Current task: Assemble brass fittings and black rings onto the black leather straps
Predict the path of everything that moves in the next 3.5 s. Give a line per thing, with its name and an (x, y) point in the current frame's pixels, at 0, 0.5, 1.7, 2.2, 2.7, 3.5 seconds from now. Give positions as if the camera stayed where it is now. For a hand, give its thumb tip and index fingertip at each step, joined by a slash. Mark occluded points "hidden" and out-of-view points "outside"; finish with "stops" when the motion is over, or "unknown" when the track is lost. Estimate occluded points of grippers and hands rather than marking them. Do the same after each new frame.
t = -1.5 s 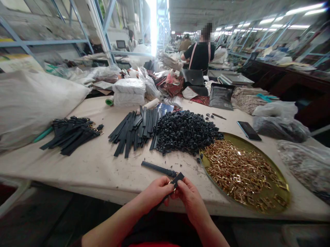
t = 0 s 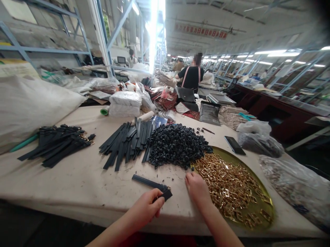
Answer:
black leather strap with brass fitting: (163, 197) (166, 186) (163, 195) (161, 199) (159, 204) (164, 207)
small black ring: hidden (176, 184) (169, 194) (166, 202) (166, 204) (167, 208)
left hand: (165, 199)/(164, 203) (167, 190)/(165, 197) (163, 201)/(169, 194) (164, 201)/(161, 196) (165, 207)/(163, 207) (167, 214)/(169, 211)
right hand: (188, 178)/(186, 179) (176, 184)/(178, 187) (171, 190)/(168, 194) (168, 196)/(164, 200) (168, 201)/(166, 204) (169, 202)/(169, 204)

